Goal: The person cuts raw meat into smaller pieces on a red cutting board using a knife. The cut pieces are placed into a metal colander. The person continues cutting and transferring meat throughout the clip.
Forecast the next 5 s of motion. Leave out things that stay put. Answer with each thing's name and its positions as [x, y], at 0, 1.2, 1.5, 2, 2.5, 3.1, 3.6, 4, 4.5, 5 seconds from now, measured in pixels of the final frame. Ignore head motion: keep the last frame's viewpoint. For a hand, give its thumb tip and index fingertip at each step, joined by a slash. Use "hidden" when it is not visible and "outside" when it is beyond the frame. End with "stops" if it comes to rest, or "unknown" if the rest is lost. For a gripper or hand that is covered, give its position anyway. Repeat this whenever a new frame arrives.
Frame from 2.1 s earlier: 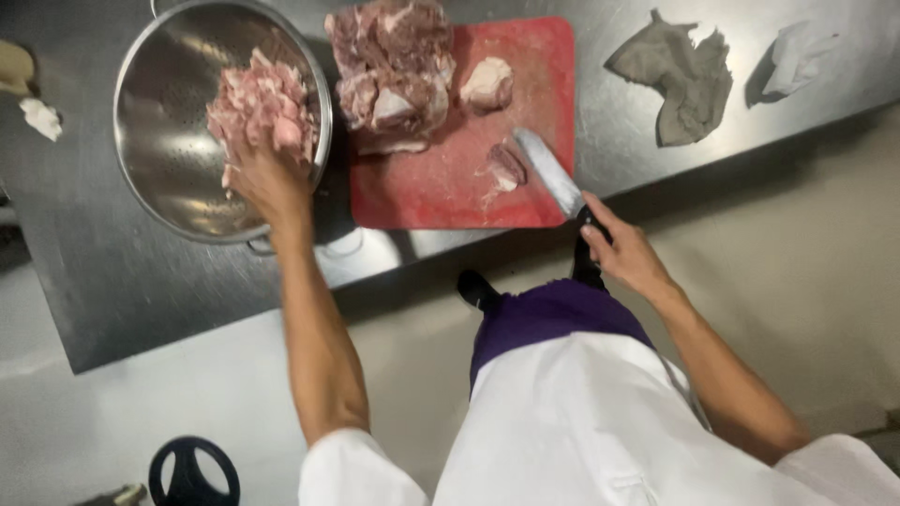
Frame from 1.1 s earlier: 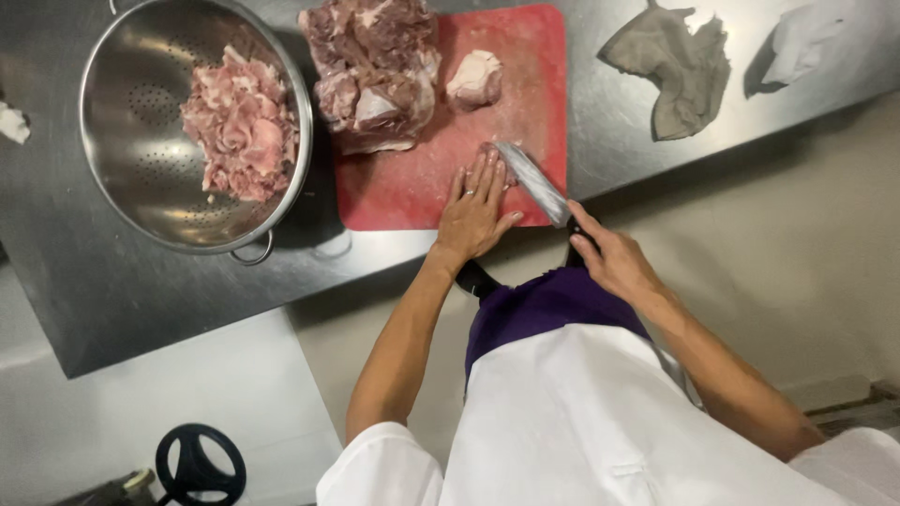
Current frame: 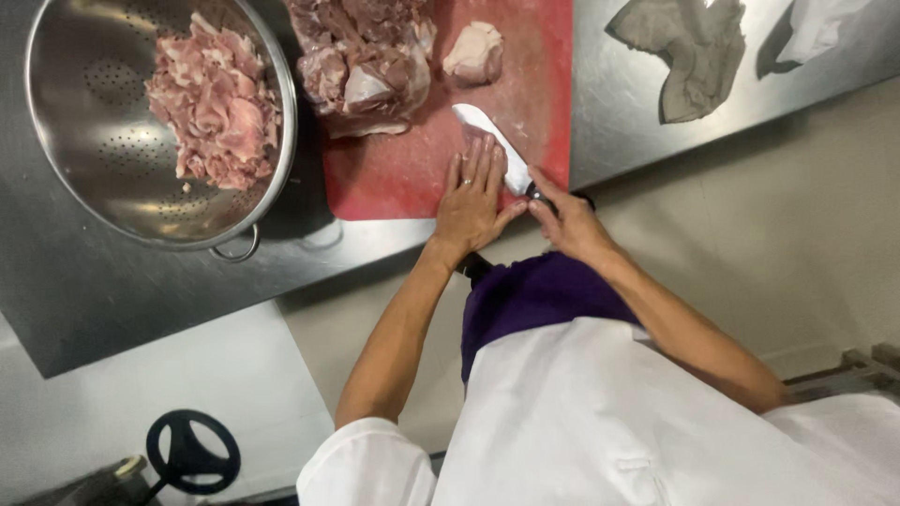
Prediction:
kitchen knife with black handle: [506, 159] [494, 156] [504, 217] [497, 221] [537, 144] [559, 102] [548, 122] [563, 113] [559, 128] [568, 129]
small piece of raw meat: [481, 145] [480, 144] [486, 158] [494, 192] [494, 192] [494, 192] [467, 91] [520, 117] [511, 127] [506, 115]
left hand: [524, 208]/[495, 148] [510, 207]/[488, 146] [512, 211]/[491, 149] [478, 137]/[489, 111] [402, 80]/[390, 81] [420, 111]/[411, 83] [473, 98]/[470, 99] [510, 147]/[517, 117] [500, 120]/[507, 99] [507, 122]/[505, 102]
right hand: [530, 206]/[531, 169] [514, 215]/[522, 175] [512, 261]/[520, 224] [516, 270]/[522, 230] [566, 187]/[564, 164] [593, 157]/[589, 140] [586, 175]/[580, 156] [584, 178]/[585, 157] [576, 188]/[583, 166] [588, 192]/[592, 169]

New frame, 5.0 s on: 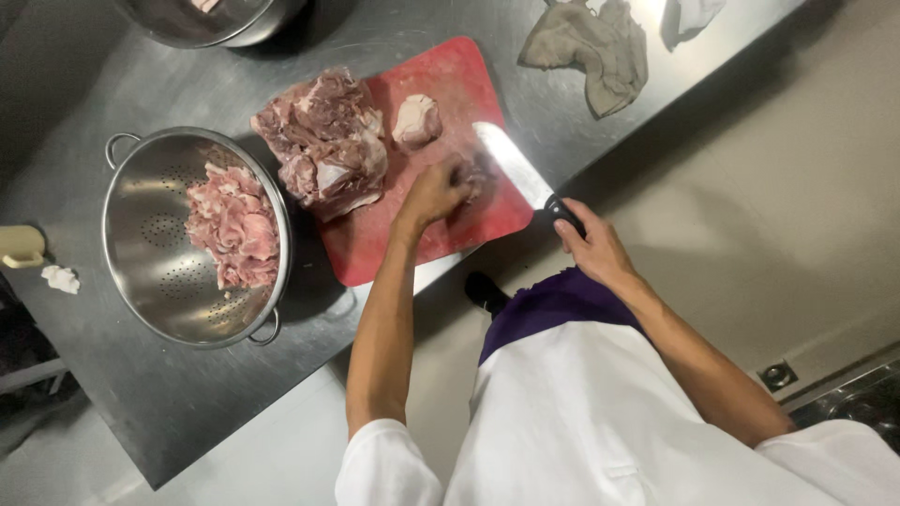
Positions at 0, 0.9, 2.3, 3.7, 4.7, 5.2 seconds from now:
kitchen knife with black handle: [525, 177] [496, 158] [515, 211] [512, 272] [546, 165] [533, 168]
small piece of raw meat: [471, 180] [472, 173] [478, 175] [484, 180] [476, 156] [478, 161]
left hand: [475, 185]/[470, 169] [500, 214]/[477, 171] [505, 224]/[471, 178] [485, 213]/[467, 173] [482, 163]/[482, 149] [499, 204]/[490, 169]
right hand: [558, 224]/[558, 203] [533, 199]/[530, 169] [547, 250]/[543, 220] [551, 291]/[541, 262] [579, 217]/[581, 189] [567, 219]/[568, 191]

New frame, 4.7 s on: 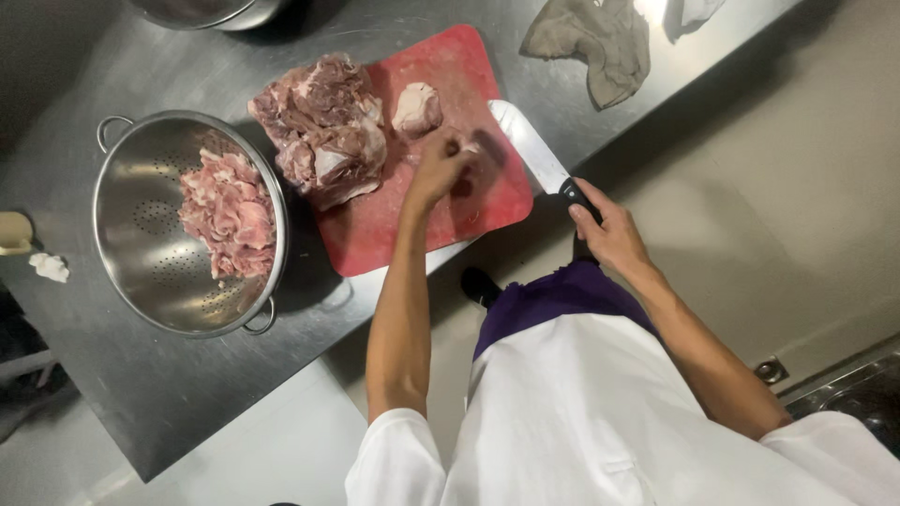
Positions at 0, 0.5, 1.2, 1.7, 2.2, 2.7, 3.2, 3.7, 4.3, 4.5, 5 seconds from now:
kitchen knife with black handle: [539, 157] [525, 161] [486, 159] [477, 166] [490, 185] [520, 230] [502, 190] [520, 114] [549, 158] [560, 156] [526, 168]
small piece of raw meat: [467, 149] [469, 154] [458, 164] [453, 170] [468, 173] [478, 172] [442, 169] [187, 196] hidden hidden hidden
thin slice of raw meat: hidden [411, 164] [411, 164] [411, 164] [411, 164] [411, 164] [411, 164] [411, 164] [418, 139] [412, 148] [471, 163]
left hand: [474, 156]/[473, 142] [490, 197]/[481, 161] [481, 204]/[464, 169] [479, 207]/[461, 171] [484, 210]/[468, 172] [473, 189]/[458, 162] [459, 170]/[448, 160] [192, 187]/[176, 184] [436, 152]/[431, 148] [425, 150]/[419, 150] [472, 165]/[470, 156]
right hand: [571, 210]/[573, 182] [560, 213]/[561, 183] [524, 195]/[519, 163] [521, 204]/[516, 176] [534, 217]/[526, 187] [561, 256]/[552, 226] [542, 220]/[532, 194] [569, 169]/[564, 142] [586, 207]/[586, 185] [593, 207]/[590, 187] [566, 210]/[566, 186]

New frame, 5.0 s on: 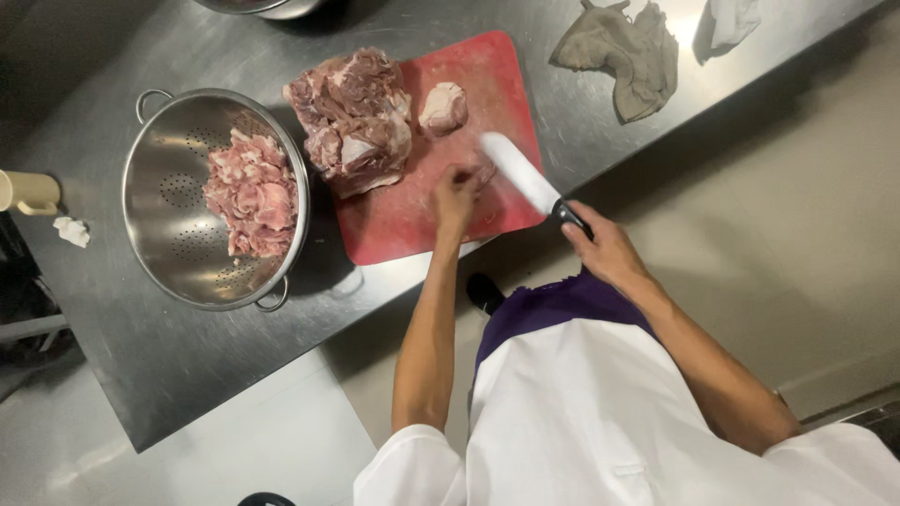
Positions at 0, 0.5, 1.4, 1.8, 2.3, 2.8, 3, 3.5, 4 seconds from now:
kitchen knife with black handle: [529, 183] [536, 175] [483, 180] [484, 194] [522, 220] [521, 152] [530, 153] [541, 155] [546, 161]
thin slice of raw meat: [475, 174] [482, 177] [473, 178] [474, 178] [484, 170] [484, 167] [481, 167] [473, 151] [477, 151]
left hand: [476, 177]/[475, 167] [460, 214]/[449, 187] [479, 218]/[467, 183] [481, 222]/[469, 184] [444, 198]/[434, 176] [475, 171]/[471, 160] [476, 179]/[468, 171] [478, 151]/[468, 148] [483, 156]/[476, 154]
right hand: [566, 227]/[568, 202] [572, 227]/[571, 195] [528, 215]/[521, 188] [529, 225]/[519, 198] [570, 256]/[561, 224] [560, 194]/[556, 161] [567, 197]/[564, 165] [570, 205]/[573, 175] [574, 210]/[575, 181]

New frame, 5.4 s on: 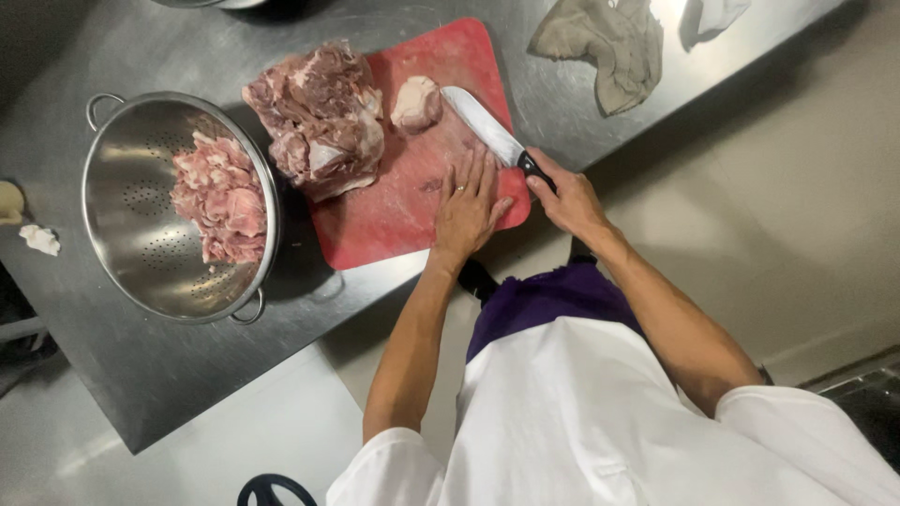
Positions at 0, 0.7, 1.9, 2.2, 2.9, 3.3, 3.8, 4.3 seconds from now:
kitchen knife with black handle: [492, 135] [500, 151] [563, 201] [503, 215] [489, 192] [497, 132] [557, 170] [553, 180]
meat chunk with white fat: [415, 104] [415, 104] [415, 104] [415, 104] [415, 104] [415, 104] [415, 104] [438, 99]
thin slice of raw meat: [475, 157] [474, 160] [438, 156] [444, 174] [441, 161] [190, 148] hidden hidden
left hand: [511, 201]/[490, 156] [517, 209]/[490, 159] [440, 162]/[443, 155] [450, 177]/[442, 166] [446, 160]/[442, 153] [191, 151]/[178, 140] [405, 124]/[405, 104] [435, 89]/[439, 74]
right hand: [531, 180]/[531, 147] [548, 192]/[540, 164] [603, 250]/[605, 215] [545, 248]/[536, 213] [526, 223]/[515, 194] [547, 188]/[537, 156] [590, 222]/[592, 195] [586, 234]/[588, 203]

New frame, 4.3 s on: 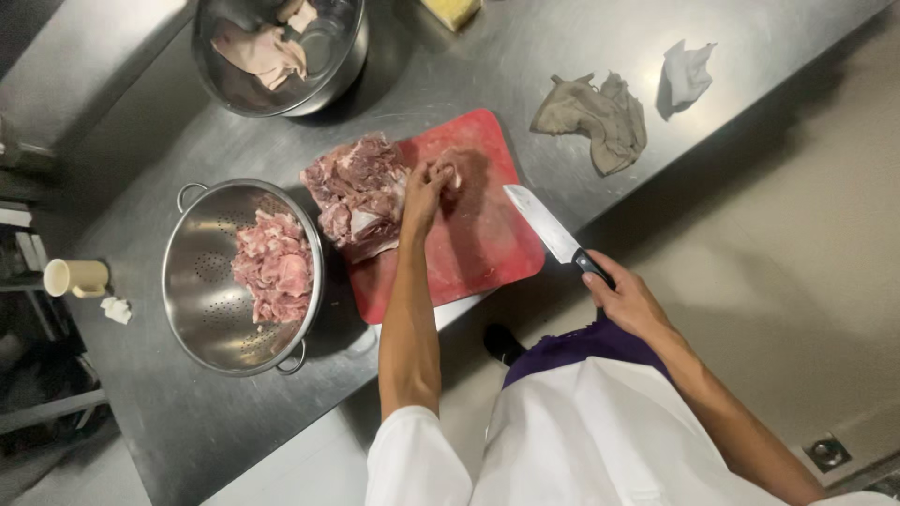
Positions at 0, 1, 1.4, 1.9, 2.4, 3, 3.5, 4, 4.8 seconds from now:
meat chunk with white fat: [447, 176] [484, 200] [489, 198] [464, 195] [479, 194] [467, 190] [465, 206] [464, 201] [472, 219]
left hand: [446, 170]/[449, 158] [463, 225]/[471, 210] [484, 221]/[491, 199] [448, 200]/[453, 193] [476, 209]/[475, 182] [462, 192]/[461, 173] [453, 198]/[469, 183] [453, 195]/[464, 181] [482, 230]/[465, 215]

